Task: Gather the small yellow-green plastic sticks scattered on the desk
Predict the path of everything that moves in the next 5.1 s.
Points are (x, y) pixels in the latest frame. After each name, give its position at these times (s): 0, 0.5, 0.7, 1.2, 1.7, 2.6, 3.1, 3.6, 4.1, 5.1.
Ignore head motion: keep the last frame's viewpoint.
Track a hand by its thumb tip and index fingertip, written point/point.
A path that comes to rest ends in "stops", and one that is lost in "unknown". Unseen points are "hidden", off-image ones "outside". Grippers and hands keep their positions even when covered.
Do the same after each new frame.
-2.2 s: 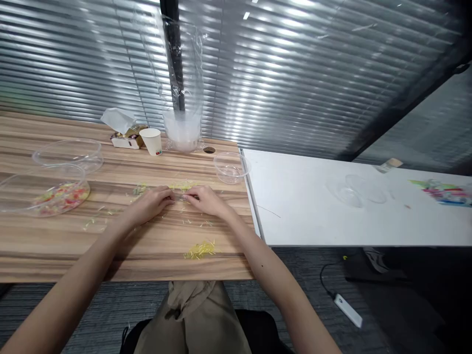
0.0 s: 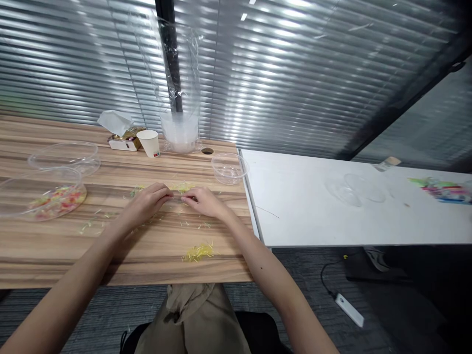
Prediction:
left hand: (170, 196)/(172, 200) (171, 197)/(173, 200) (168, 193)/(170, 196) (134, 175)/(137, 175) (173, 202)/(178, 205) (171, 208)/(177, 204) (192, 232)/(196, 231) (182, 214)/(187, 209) (161, 199)/(165, 201) (183, 201)/(183, 204)
right hand: (182, 199)/(184, 208) (183, 199)/(182, 208) (183, 198)/(183, 206) (184, 196)/(183, 202) (185, 194)/(183, 200) (186, 193)/(184, 200) (187, 192)/(185, 197) (187, 193)/(186, 199) (187, 202)/(183, 204) (188, 203)/(186, 207)

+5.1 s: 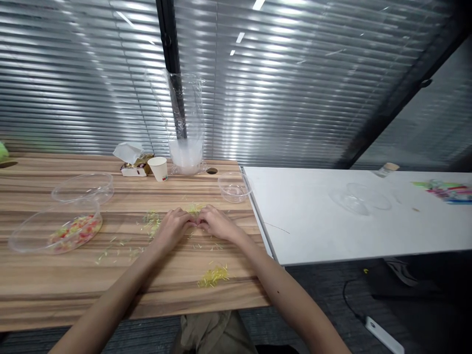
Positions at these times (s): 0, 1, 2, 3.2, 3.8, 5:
loose pale green plastic sticks: (153, 224) (153, 224) (153, 224) (153, 224) (156, 241) (152, 233)
left hand: (194, 222)/(194, 226) (194, 245)/(196, 254) (198, 221)/(199, 223) (178, 273)/(189, 280) (156, 229)/(164, 216) (154, 222)/(159, 223)
right hand: (200, 224)/(197, 228) (202, 209)/(200, 213) (207, 212)/(201, 212) (200, 252)/(197, 256) (194, 245)/(187, 249) (166, 224)/(161, 227)

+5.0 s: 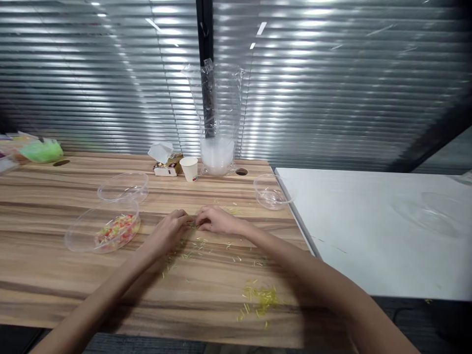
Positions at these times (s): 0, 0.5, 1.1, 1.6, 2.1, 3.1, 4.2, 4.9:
loose pale green plastic sticks: (192, 239) (191, 235) (189, 235) (186, 238) (189, 239) (184, 246) (188, 246) (184, 248)
left hand: (189, 224)/(194, 226) (188, 222)/(192, 226) (179, 218)/(186, 220) (185, 220)/(190, 223) (188, 218)/(191, 222) (232, 283)/(238, 288) (186, 240)/(189, 246) (237, 294)/(248, 302)
right hand: (201, 228)/(196, 230) (203, 222)/(202, 227) (202, 225)/(197, 229) (199, 224)/(193, 228) (213, 229)/(212, 236) (267, 272)/(260, 279) (266, 277)/(258, 282) (265, 282)/(254, 287)

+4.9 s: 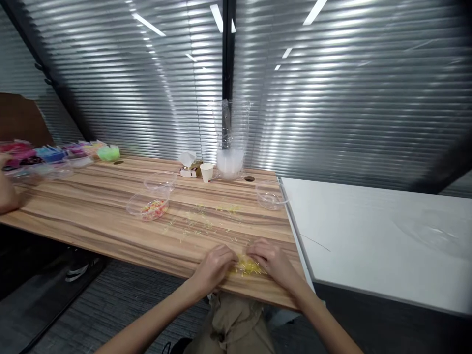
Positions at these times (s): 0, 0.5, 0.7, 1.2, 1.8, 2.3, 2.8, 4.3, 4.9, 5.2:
loose pale green plastic sticks: (196, 221) (196, 221) (196, 221) (200, 212) (201, 218) stops
left hand: (231, 258)/(238, 265) (218, 243)/(225, 243) (189, 213)/(194, 211) (198, 201)/(201, 203) (198, 201)/(199, 202) (199, 202)/(202, 205) (197, 201)/(199, 205) (203, 202)/(204, 204) (201, 201)/(202, 205) (206, 198)/(209, 201)
right hand: (252, 253)/(243, 255) (250, 251)/(242, 252) (251, 249)/(243, 248) (251, 246)/(245, 248) stops

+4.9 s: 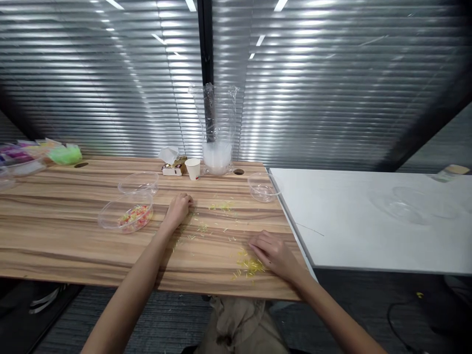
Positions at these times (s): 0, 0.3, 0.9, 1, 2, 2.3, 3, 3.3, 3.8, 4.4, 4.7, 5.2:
loose pale green plastic sticks: (195, 222) (195, 226) (180, 218) (180, 218) (196, 225) (197, 225) (183, 224) stops
left hand: (191, 204)/(193, 207) (197, 201)/(200, 203) (216, 231)/(219, 232) (194, 218)/(197, 220) (189, 213)/(191, 216) (191, 213)/(191, 216) (239, 252)/(242, 260) (245, 257)/(243, 263) (236, 254)/(242, 240) (233, 253)/(234, 232) (228, 253)/(227, 228) (252, 286)/(261, 256)
right hand: (254, 247)/(248, 250) (254, 243)/(249, 248) (259, 240)/(255, 246) (258, 239)/(254, 245) (257, 240)/(252, 244) (257, 240)/(252, 245) (265, 229)/(259, 231) (263, 230)/(257, 232) (255, 233)/(251, 230) (247, 240)/(246, 221) (262, 230)/(255, 228) (262, 232)/(260, 237)

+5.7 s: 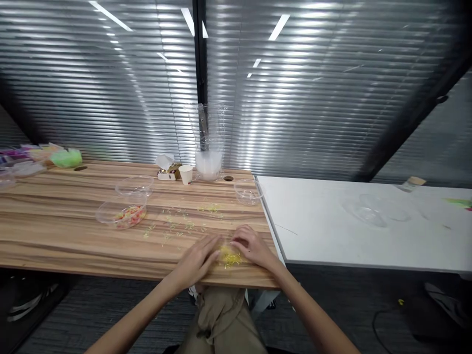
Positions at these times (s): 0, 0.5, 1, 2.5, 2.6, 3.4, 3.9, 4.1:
left hand: (219, 253)/(224, 234) (206, 241)/(204, 225) (212, 226)/(212, 213) (208, 221)/(209, 213) (210, 223)/(211, 213) (215, 219)/(212, 200) (212, 220)/(211, 204) (212, 221)/(212, 206)
right hand: (232, 240)/(231, 242) (229, 235)/(220, 226) (223, 222)/(217, 212) (226, 217)/(221, 211) (221, 216)/(216, 210) (223, 210)/(221, 210) (216, 214)/(215, 213) (218, 212)/(215, 209)

